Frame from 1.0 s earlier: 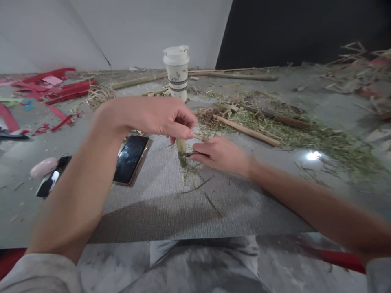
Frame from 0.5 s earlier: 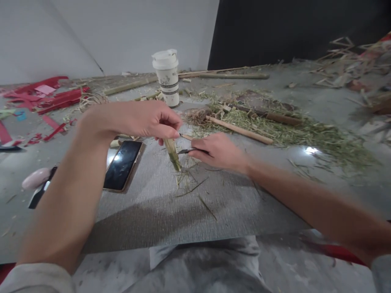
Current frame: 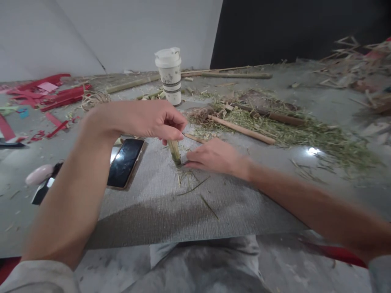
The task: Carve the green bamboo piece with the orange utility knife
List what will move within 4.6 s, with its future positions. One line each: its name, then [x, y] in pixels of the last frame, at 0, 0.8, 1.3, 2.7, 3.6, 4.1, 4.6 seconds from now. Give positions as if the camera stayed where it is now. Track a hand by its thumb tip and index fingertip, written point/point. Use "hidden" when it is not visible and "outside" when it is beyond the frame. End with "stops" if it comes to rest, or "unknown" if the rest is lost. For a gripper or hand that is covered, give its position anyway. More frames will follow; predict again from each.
partly carved green bamboo piece: [174, 148] [174, 151] [174, 151] [180, 152] [181, 154] stops
utility knife with dark blade: [186, 164] [189, 155] [190, 158] [194, 158] [197, 153] [192, 158] [200, 152]
left hand: [179, 137]/[167, 139] [180, 141]/[166, 141] [180, 141]/[167, 142] [188, 137]/[179, 155] [193, 139]/[175, 152] [185, 143]/[169, 151] [185, 145]/[168, 150]
right hand: [185, 161]/[196, 160] [187, 159]/[198, 159] [188, 160]/[198, 160] [190, 160]/[200, 158] [191, 156]/[201, 155] [188, 161]/[199, 158] [194, 156]/[201, 154]

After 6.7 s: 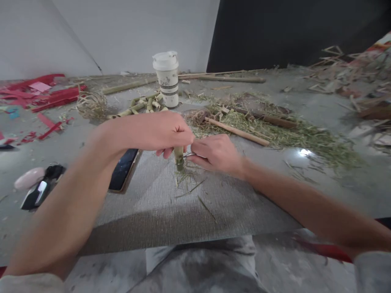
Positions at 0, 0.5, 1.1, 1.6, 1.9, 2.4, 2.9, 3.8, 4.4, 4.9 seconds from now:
utility knife with dark blade: [192, 155] [190, 159] [190, 150] [188, 155] [188, 161] [187, 157] [186, 157] [186, 164] [187, 156] [187, 157]

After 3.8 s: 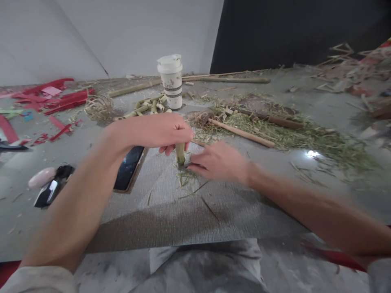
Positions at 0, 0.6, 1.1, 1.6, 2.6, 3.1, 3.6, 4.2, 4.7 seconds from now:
utility knife with dark blade: [190, 165] [191, 158] [191, 158] [192, 158] [191, 149] [192, 148] [189, 153] [189, 152] [190, 148]
left hand: [189, 141]/[180, 154] [187, 142]/[180, 155] [187, 139]/[178, 154] [185, 142]/[178, 152] [190, 133]/[181, 148] [189, 133]/[175, 147] [187, 130]/[180, 146] [186, 131]/[180, 148] [184, 134]/[180, 148]
right hand: [188, 165]/[200, 167] [187, 159]/[198, 161] [188, 158]/[199, 161] [190, 159]/[199, 161] [189, 152]/[197, 154] [190, 149]/[197, 152] [188, 155]/[197, 157] [189, 153]/[198, 156] [189, 151]/[197, 153]

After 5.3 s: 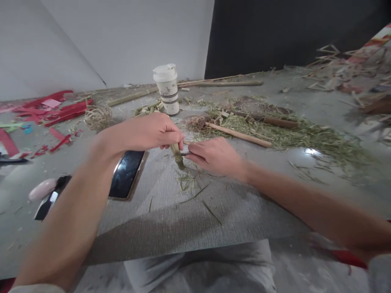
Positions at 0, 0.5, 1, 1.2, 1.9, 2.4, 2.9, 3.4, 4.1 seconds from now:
utility knife with dark blade: [187, 154] [188, 162] [188, 154] [188, 156] [185, 158] [185, 164] [187, 159] [187, 160] [187, 165]
right hand: [185, 156]/[192, 157] [188, 165]/[198, 169] [188, 155]/[195, 159] [186, 157]/[194, 160] [185, 161]/[195, 164] [185, 167]/[194, 169] [186, 163]/[196, 165] [186, 161]/[194, 164] [188, 164]/[198, 165]

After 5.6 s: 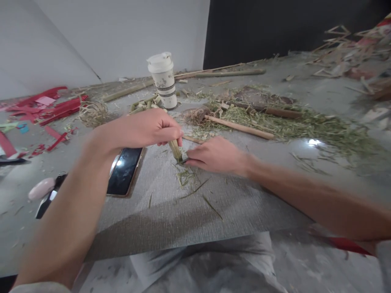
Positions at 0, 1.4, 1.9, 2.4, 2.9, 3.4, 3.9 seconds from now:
partly carved green bamboo piece: [175, 149] [176, 148] [175, 148] [175, 149] [176, 150] [178, 153] [207, 220]
utility knife with dark blade: [186, 160] [189, 150] [186, 153] [186, 153] [187, 154] [188, 156] [190, 153]
left hand: [181, 134]/[174, 149] [181, 134]/[168, 148] [181, 134]/[172, 148] [180, 134]/[170, 148] [181, 136]/[169, 149] [180, 134]/[172, 151] [187, 180]/[185, 190]

